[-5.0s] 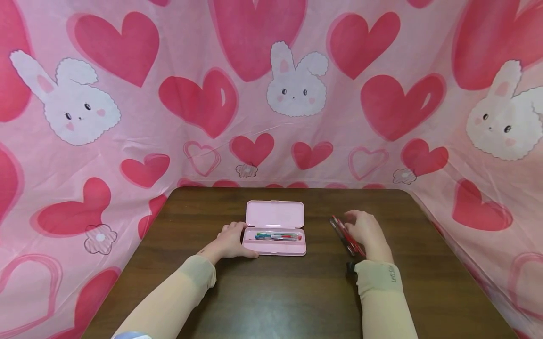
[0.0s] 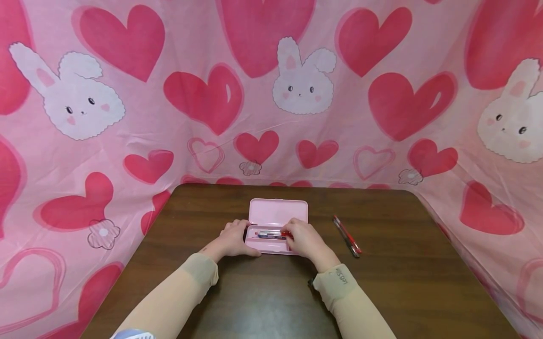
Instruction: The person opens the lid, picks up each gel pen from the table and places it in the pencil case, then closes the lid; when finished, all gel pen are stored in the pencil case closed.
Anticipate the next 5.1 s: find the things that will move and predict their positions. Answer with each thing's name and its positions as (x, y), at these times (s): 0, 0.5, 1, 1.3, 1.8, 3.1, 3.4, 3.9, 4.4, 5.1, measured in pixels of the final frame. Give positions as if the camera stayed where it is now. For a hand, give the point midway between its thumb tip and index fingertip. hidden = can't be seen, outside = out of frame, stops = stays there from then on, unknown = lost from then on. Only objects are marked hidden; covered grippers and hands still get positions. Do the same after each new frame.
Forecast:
red gel pen: (349, 234) (349, 234) (349, 234) (349, 234) (349, 234) (349, 234) (348, 234) (348, 235) (343, 221) (316, 212)
right hand: (283, 239) (281, 242) (284, 237) (293, 229) (314, 220) (349, 227) (351, 236) (351, 241) (346, 227) (319, 217)

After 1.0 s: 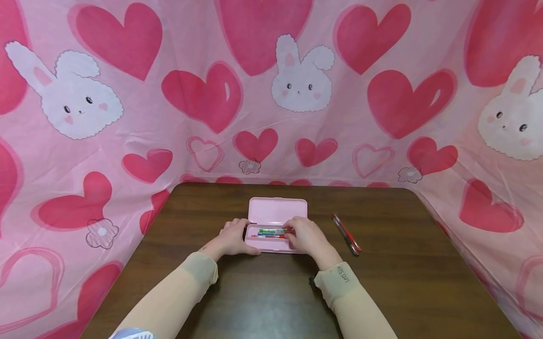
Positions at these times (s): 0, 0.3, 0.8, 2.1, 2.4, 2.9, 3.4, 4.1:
red gel pen: (348, 233) (348, 233) (348, 233) (348, 233) (347, 233) (347, 233) (342, 220) (315, 211)
right hand: (284, 236) (293, 227) (314, 219) (349, 226) (350, 235) (350, 240) (345, 226) (318, 216)

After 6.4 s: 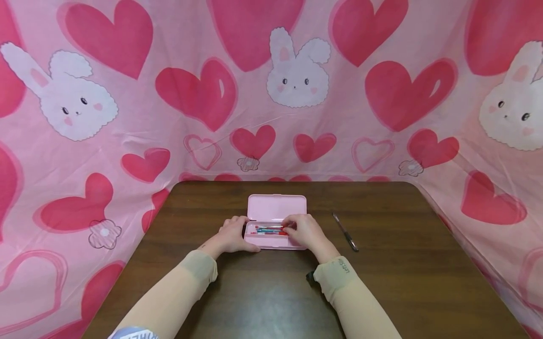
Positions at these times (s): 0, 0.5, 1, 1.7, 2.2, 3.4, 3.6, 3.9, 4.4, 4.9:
black gel pen: (345, 232) (345, 232) (345, 232) (345, 232) (345, 232) (343, 225) (341, 222) (338, 217) (318, 211) (289, 218)
right hand: (282, 230) (295, 217) (318, 210) (339, 212) (345, 225) (344, 228) (342, 225) (338, 220) (320, 216) (293, 222)

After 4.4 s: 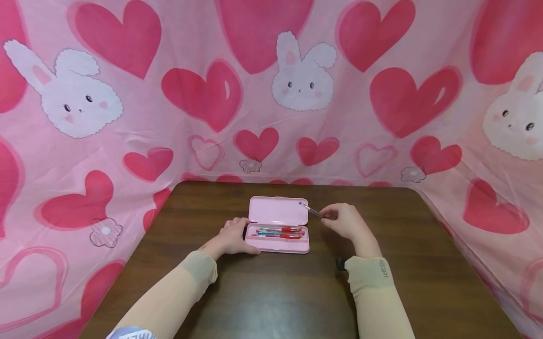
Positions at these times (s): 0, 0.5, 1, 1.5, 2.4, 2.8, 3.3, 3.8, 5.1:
black gel pen: (320, 215) (290, 220) (279, 226) (279, 228) (279, 231) (279, 231) (279, 231) (279, 231) hidden
right hand: (322, 219) (295, 225) (283, 231) (280, 233) (284, 204) (295, 194) (292, 198) (291, 213) (285, 248)

